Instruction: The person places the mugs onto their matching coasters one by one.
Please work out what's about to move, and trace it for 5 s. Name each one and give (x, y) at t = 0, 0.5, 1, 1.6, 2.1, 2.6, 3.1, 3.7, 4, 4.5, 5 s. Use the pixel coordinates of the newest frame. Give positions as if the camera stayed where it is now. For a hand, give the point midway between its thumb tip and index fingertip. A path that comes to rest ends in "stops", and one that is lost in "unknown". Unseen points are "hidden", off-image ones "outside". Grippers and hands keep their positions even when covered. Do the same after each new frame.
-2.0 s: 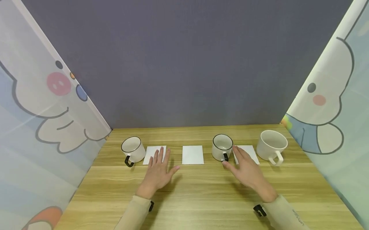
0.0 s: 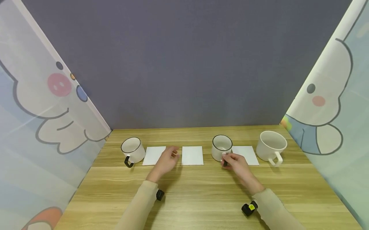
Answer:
white mug with black rim and handle: (222, 148) (222, 148) (222, 148) (222, 148) (222, 148) (222, 148) (221, 148) (221, 147) (220, 146) (220, 144) (217, 141)
left hand: (178, 154) (182, 154) (184, 156) (185, 158) stops
right hand: (224, 160) (223, 160) (224, 160) (224, 160) (224, 160) (222, 161) (222, 161) (221, 160) (221, 159) (220, 157) (217, 154)

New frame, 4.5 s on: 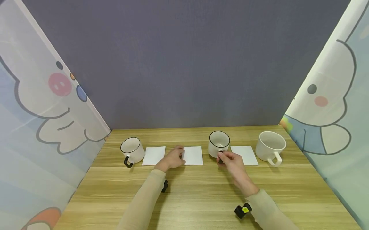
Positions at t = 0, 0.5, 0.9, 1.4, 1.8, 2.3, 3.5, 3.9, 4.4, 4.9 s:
white mug with black rim and handle: (219, 144) (216, 141) (215, 140) (212, 140) (210, 139) (205, 139) (198, 141) (195, 142) (193, 144) (192, 145)
right hand: (219, 157) (217, 154) (215, 153) (211, 152) (209, 151) (204, 150) (195, 151) (193, 152) (190, 154) (188, 157)

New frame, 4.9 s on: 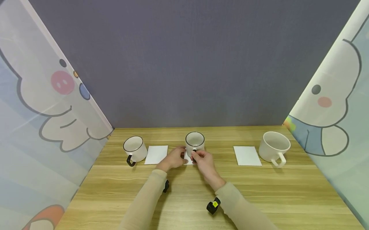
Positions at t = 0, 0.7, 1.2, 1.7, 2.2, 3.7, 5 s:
right hand: (191, 156) (191, 158) (199, 159) (210, 161) (223, 157) (268, 142) (291, 156)

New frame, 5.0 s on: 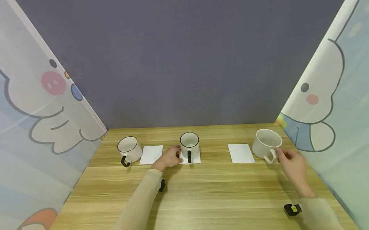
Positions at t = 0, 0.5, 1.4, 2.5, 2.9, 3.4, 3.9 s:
left hand: (182, 158) (182, 158) (182, 158) (176, 143) (186, 137) (202, 134) (217, 134)
right hand: (282, 152) (274, 155) stops

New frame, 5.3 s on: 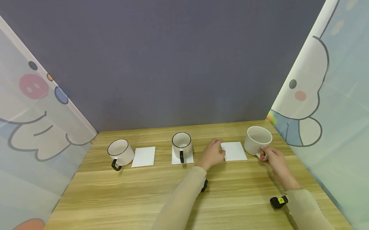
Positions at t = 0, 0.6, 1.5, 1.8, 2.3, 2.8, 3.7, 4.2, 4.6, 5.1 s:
large cream mug: (258, 141) (258, 141) (258, 141) (258, 141) (257, 140) (258, 138) (254, 135) (247, 136) (243, 137) (239, 139)
left hand: (225, 148) (228, 153) stops
right hand: (265, 153) (265, 154) (264, 153) (264, 152) (265, 151) (266, 150) (262, 148) (254, 147) (250, 148) (246, 149)

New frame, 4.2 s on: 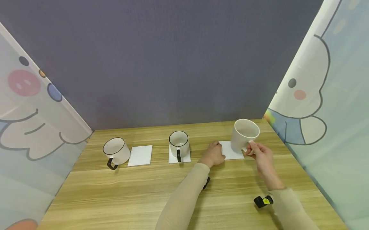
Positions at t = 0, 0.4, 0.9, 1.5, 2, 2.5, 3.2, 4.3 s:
large cream mug: (244, 135) (240, 137) (237, 138) (235, 140) stops
left hand: (224, 154) (225, 154) (224, 153) (224, 154) (224, 157) (219, 156) (210, 155) (175, 150)
right hand: (252, 147) (247, 147) (243, 148) (239, 151) stops

